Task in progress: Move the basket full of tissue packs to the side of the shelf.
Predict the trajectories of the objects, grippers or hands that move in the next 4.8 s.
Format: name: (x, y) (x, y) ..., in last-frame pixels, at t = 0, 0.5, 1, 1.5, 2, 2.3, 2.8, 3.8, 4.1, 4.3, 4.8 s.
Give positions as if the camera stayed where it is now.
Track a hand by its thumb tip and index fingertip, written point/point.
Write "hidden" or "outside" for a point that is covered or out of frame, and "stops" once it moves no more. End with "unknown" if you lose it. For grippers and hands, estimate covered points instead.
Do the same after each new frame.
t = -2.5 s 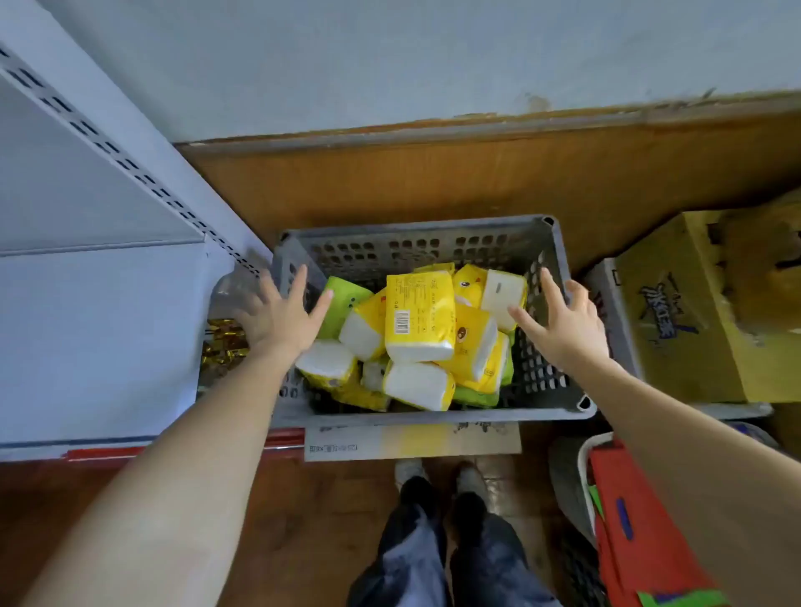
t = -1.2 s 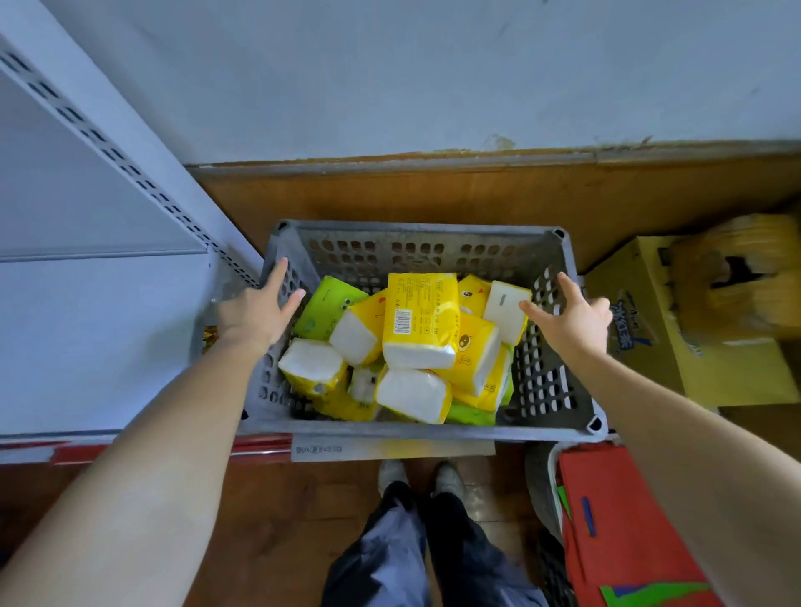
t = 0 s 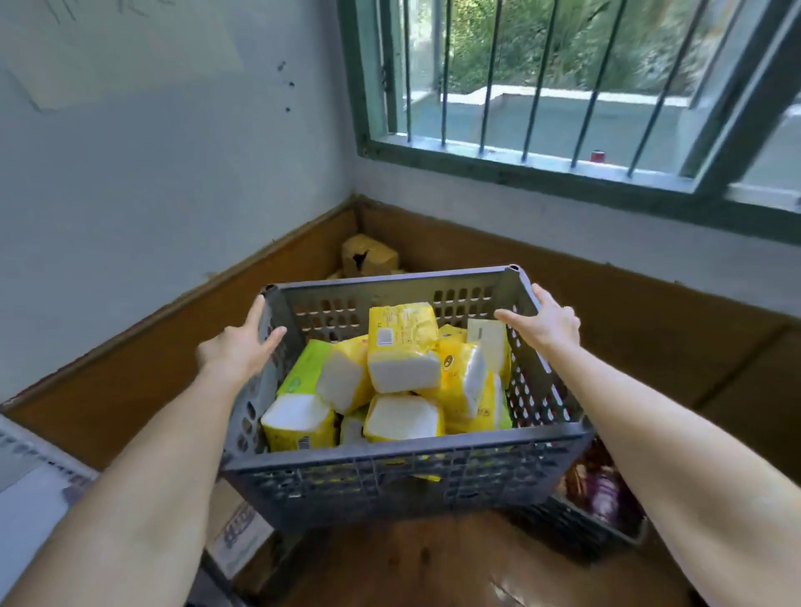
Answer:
gray plastic basket: (403, 394) (593, 470) outside outside hidden hidden outside outside outside outside outside
left hand: (281, 322)/(257, 290) (489, 325)/(469, 280) (702, 387)/(714, 322) outside outside outside outside outside outside outside outside
right hand: (498, 305)/(539, 282) (800, 438)/outside outside unknown

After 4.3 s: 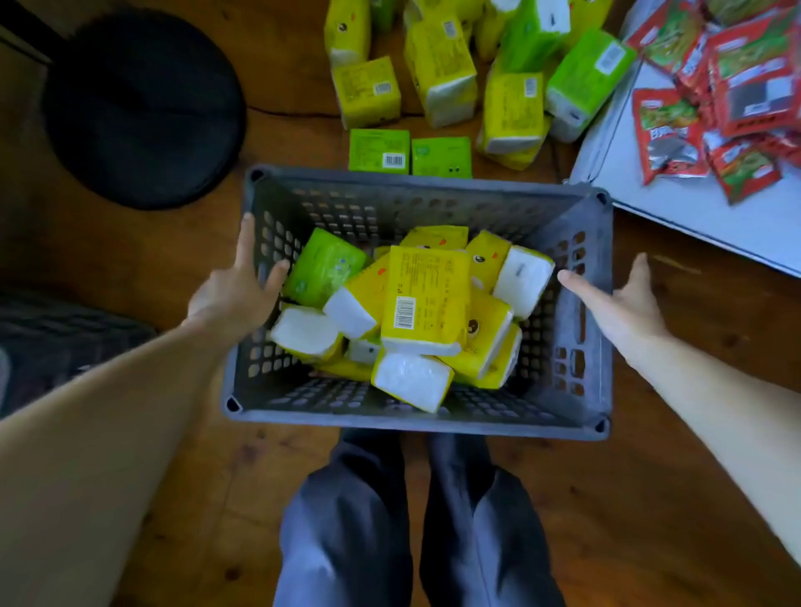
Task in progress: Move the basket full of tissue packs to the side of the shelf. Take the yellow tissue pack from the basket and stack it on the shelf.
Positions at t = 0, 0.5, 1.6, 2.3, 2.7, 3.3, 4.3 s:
gray plastic basket: (419, 303) (424, 201) (425, 209) stops
yellow tissue pack: (425, 300) (425, 300) (426, 185) (426, 120) outside hidden outside
left hand: (285, 260)/(245, 213) (306, 167)/(265, 123) (414, 200)/(398, 144) outside/(393, 68) outside unknown
right hand: (561, 267)/(646, 249) (538, 181)/(607, 143) (433, 188)/(480, 174) (459, 126)/(492, 11) outside unknown

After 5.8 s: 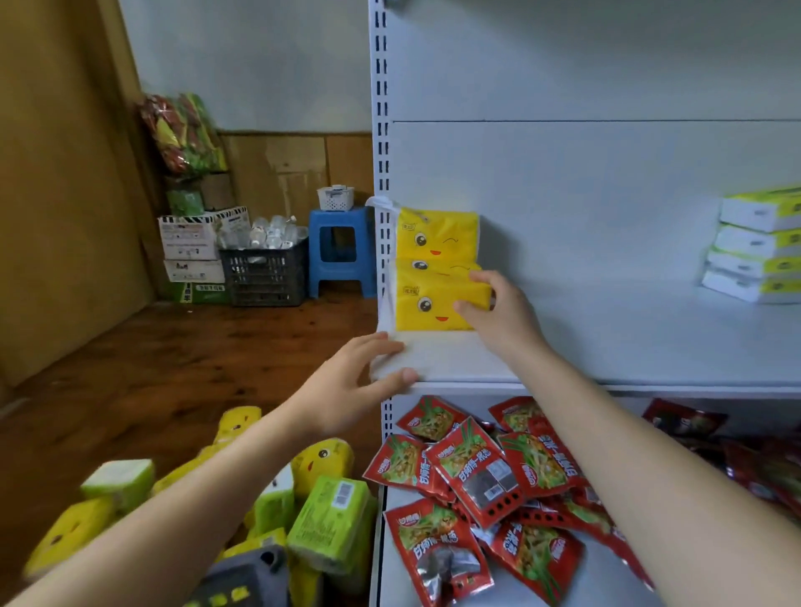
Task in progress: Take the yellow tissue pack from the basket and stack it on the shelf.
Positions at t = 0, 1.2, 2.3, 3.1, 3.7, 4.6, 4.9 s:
yellow tissue pack: (438, 297) (423, 309) stops
yellow tissue pack: hidden outside outside (193, 443) (397, 253) (436, 250) (439, 246)
left hand: (415, 372)/(408, 340) outside (91, 570)/(93, 528) (147, 488)/(137, 443) (328, 236)/(333, 216) (450, 323)/(406, 336) (435, 313)/(405, 346)
right hand: (454, 297)/(468, 268) outside outside/(166, 560) (167, 467)/(267, 376) (401, 258)/(427, 229) (434, 263)/(474, 231) (430, 237)/(480, 194)

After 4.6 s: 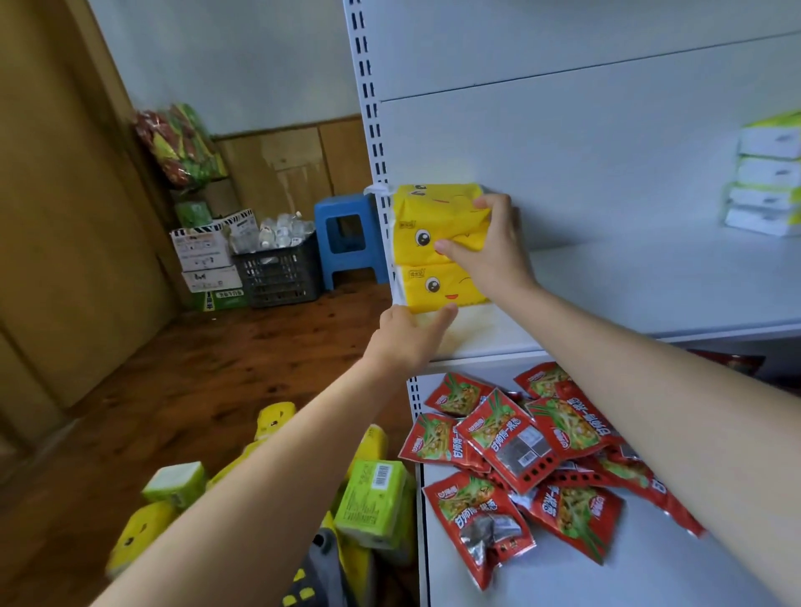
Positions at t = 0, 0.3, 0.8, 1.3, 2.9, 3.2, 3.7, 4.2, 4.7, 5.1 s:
yellow tissue pack: outside outside outside outside outside (128, 490) (424, 310) (449, 305) (451, 301) (455, 300)
left hand: (462, 300)/(421, 318) (446, 292)/(422, 328) (195, 504)/(204, 496) outside (42, 550)/(51, 538) (77, 456)/(90, 436) (376, 310)/(404, 313) (450, 384)/(432, 333) (443, 371)/(416, 316) (431, 363)/(414, 325)
right hand: (439, 242)/(476, 203) (430, 217)/(476, 165) (180, 531)/(218, 449) outside (127, 568)/(184, 480) (168, 486)/(211, 403) (440, 314)/(490, 232) (447, 321)/(495, 265) (449, 321)/(501, 272) (442, 321)/(515, 250)

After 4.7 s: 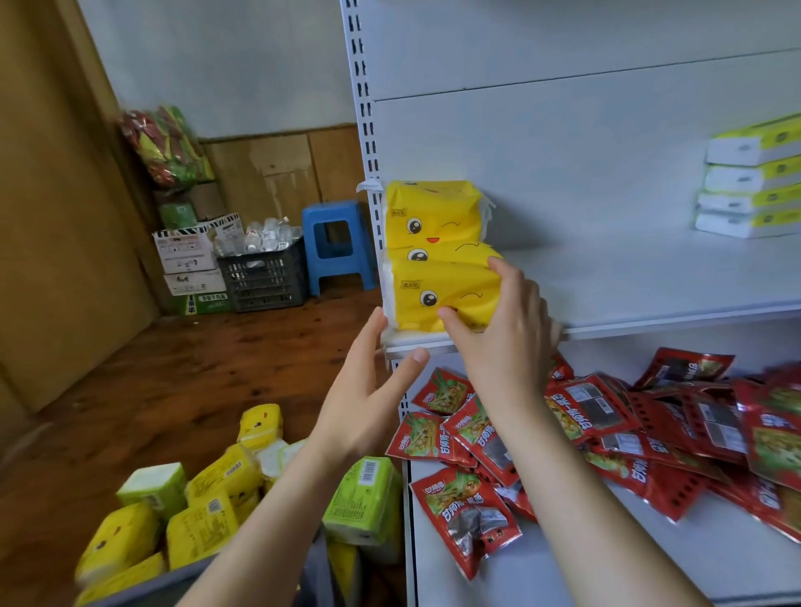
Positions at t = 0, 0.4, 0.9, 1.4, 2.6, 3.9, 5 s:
yellow tissue pack: outside outside outside outside outside (205, 385) (441, 236)
left hand: (437, 346)/(409, 299) (425, 339)/(407, 306) (255, 435)/(249, 396) outside outside (106, 373)/(154, 350) (425, 269)/(388, 207)
right hand: (441, 304)/(490, 258) (435, 301)/(504, 236) (247, 437)/(264, 369) outside (292, 596)/(263, 554) (209, 414)/(246, 338) (442, 244)/(476, 190)

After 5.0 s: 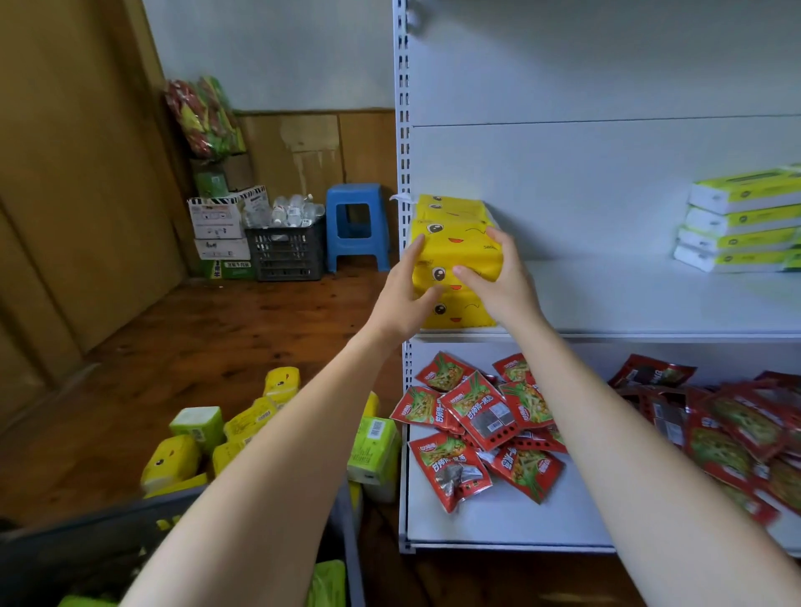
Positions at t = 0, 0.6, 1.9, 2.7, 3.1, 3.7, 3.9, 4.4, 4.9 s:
yellow tissue pack: (245, 586) (245, 586) (253, 565) (195, 492) (218, 373) (473, 115) (560, 171) (520, 260) (512, 249)
left hand: (441, 281)/(418, 231) (268, 449)/(257, 427) (251, 591)/(225, 564) (157, 466)/(151, 477) (182, 371)/(173, 361) (422, 129)/(411, 122) (486, 205)/(471, 188) (494, 237)/(478, 222) (494, 238)/(477, 223)
right hand: (455, 264)/(485, 225) (284, 391)/(301, 346) (268, 591)/(291, 512) (209, 482)/(242, 449) (260, 383)/(280, 354) (465, 117)/(523, 94) (552, 175)/(606, 158) (522, 272)/(552, 253) (517, 264)/(539, 247)

